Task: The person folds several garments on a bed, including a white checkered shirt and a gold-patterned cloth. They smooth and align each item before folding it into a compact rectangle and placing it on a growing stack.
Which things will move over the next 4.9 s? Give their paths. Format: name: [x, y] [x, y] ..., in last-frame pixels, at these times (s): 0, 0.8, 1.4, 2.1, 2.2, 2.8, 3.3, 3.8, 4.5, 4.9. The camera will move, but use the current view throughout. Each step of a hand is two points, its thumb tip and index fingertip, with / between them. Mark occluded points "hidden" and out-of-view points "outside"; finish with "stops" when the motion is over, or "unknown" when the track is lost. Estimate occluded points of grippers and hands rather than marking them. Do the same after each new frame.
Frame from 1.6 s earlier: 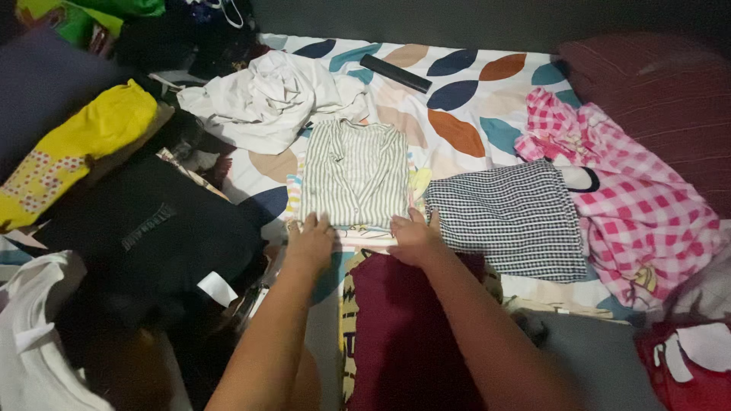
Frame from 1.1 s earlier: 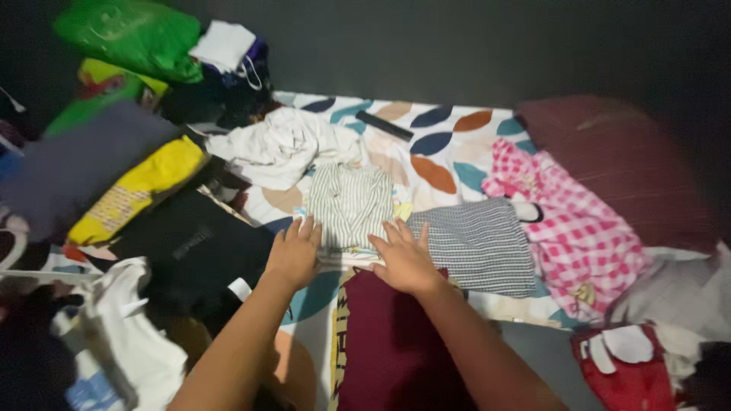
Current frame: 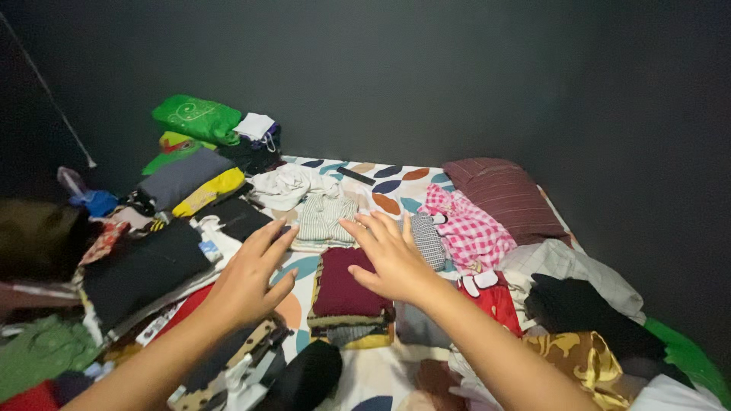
white checkered drawstring shorts: hidden [518, 377] [518, 377] [518, 377] [518, 377] [518, 377] [518, 377] [557, 400] outside [479, 396]
left hand: [293, 276]/[293, 228] outside outside outside outside outside outside outside outside [425, 306]/[417, 277]
right hand: [352, 273]/[344, 220] outside outside outside outside outside outside outside outside outside

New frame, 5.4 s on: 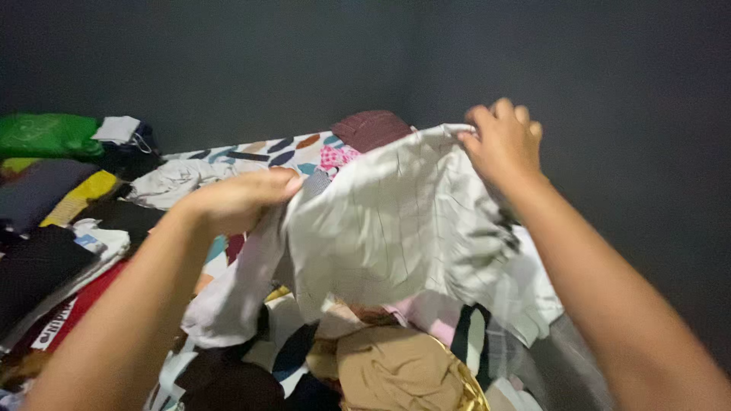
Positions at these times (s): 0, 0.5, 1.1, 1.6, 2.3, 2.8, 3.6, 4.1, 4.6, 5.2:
white checkered drawstring shorts: [377, 228] [392, 242] [363, 223] [386, 251] [423, 250] [413, 302] [412, 288] [415, 274] [403, 312] [405, 313]
left hand: [299, 183]/[309, 200] [329, 66]/[345, 77] [271, 92]/[285, 92] [284, 141]/[282, 143] [319, 247]/[323, 245] [332, 285]/[329, 295] [371, 318]/[382, 287] [351, 255]/[357, 238] [328, 310]/[321, 301] [339, 314]/[322, 293]
right hand: [457, 142]/[467, 130] [445, 237]/[440, 248] [494, 166]/[496, 167] [490, 130]/[486, 133] [552, 244]/[548, 242] [512, 282]/[513, 287] [456, 329]/[455, 302] [496, 246]/[489, 240] [445, 218]/[435, 210] [376, 393]/[381, 338]

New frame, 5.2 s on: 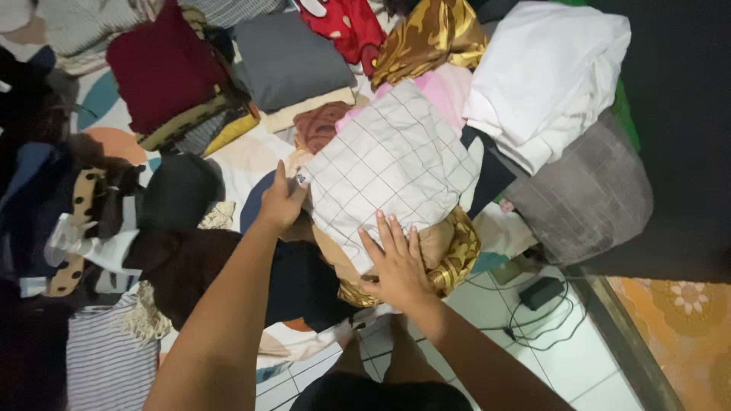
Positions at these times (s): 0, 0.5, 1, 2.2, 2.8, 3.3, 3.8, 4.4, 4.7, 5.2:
white checkered drawstring shorts: [386, 171] [379, 172] [380, 186] [416, 239] [409, 232] [395, 229] [394, 230] [372, 225] [329, 251] outside
left hand: [304, 188]/[278, 162] [289, 185]/[305, 177] [288, 223]/[304, 200] [353, 224]/[350, 213] [354, 206]/[333, 177] [345, 202]/[329, 197] [342, 218]/[342, 220] [290, 224]/[291, 240] [224, 290]/[242, 305] outside
right hand: [359, 285]/[362, 228] [384, 251]/[383, 234] [436, 245]/[425, 231] [493, 261]/[493, 257] [472, 236]/[482, 231] [454, 223]/[465, 225] [447, 230]/[456, 237] [446, 191]/[452, 202] [408, 178]/[411, 177] [248, 312]/[264, 298]

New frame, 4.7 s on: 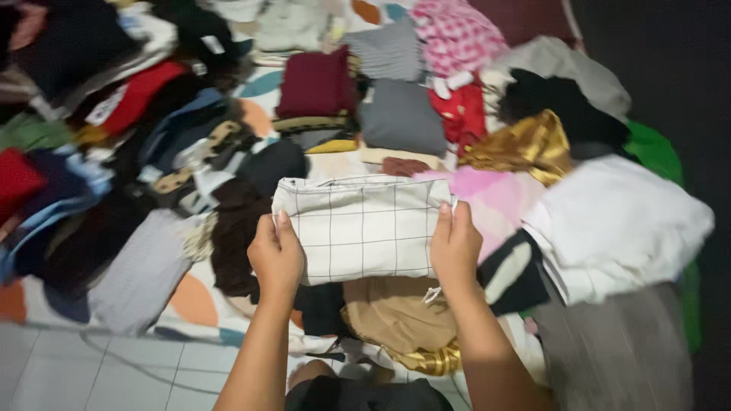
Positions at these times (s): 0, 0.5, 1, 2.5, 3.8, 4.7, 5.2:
white checkered drawstring shorts: [362, 228] [213, 277] outside outside outside outside outside
left hand: [283, 212]/[285, 233] [101, 299]/[121, 316] outside outside outside outside outside
right hand: [444, 207]/[447, 209] [297, 220]/[309, 221] [39, 367]/[71, 359] outside outside outside outside

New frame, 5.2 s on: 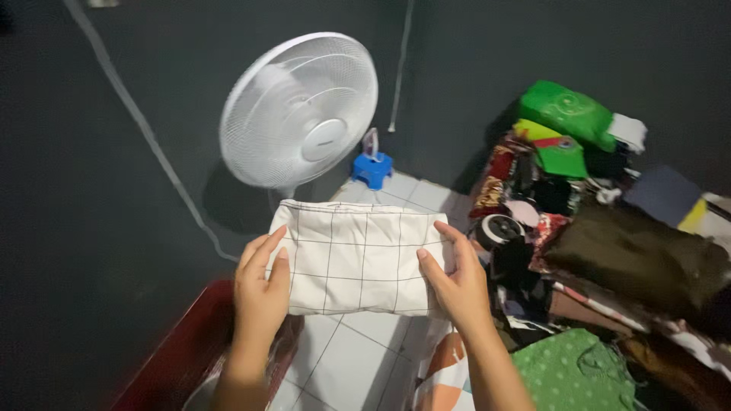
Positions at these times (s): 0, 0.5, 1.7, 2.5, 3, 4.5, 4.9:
white checkered drawstring shorts: [360, 258] [412, 220] [451, 156] [479, 129] [499, 122] [543, 152] [545, 156]
left hand: [283, 254]/[284, 230] [353, 193]/[359, 168] [416, 121]/[421, 107] [453, 96]/[459, 86] [479, 90]/[487, 83] [540, 129]/[548, 128] [538, 133]/[547, 132]
right hand: [421, 255]/[439, 226] [464, 219]/[487, 204] [491, 140]/[508, 131] [509, 116]/[527, 111] [523, 108]/[540, 106] [539, 145]/[565, 160] [549, 149]/[572, 161]

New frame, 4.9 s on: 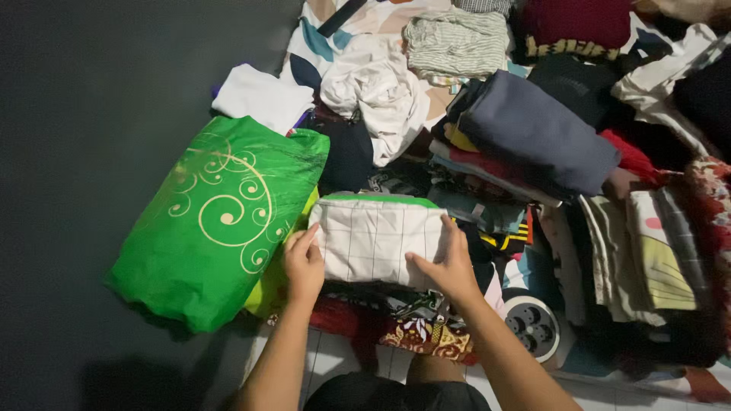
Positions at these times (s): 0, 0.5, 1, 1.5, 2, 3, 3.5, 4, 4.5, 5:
white checkered drawstring shorts: [378, 241] [369, 239] [376, 243] [382, 256] [321, 255] [321, 255] [321, 255] hidden hidden hidden
left hand: [315, 242]/[316, 224] [315, 245]/[310, 223] [377, 261]/[377, 229] [369, 280]/[367, 244] [358, 283]/[356, 250] outside outside unknown
right hand: [411, 259]/[447, 217] [409, 245]/[433, 213] [391, 264]/[402, 225] [400, 275]/[413, 237] [409, 297]/[427, 256] outside outside outside outside outside

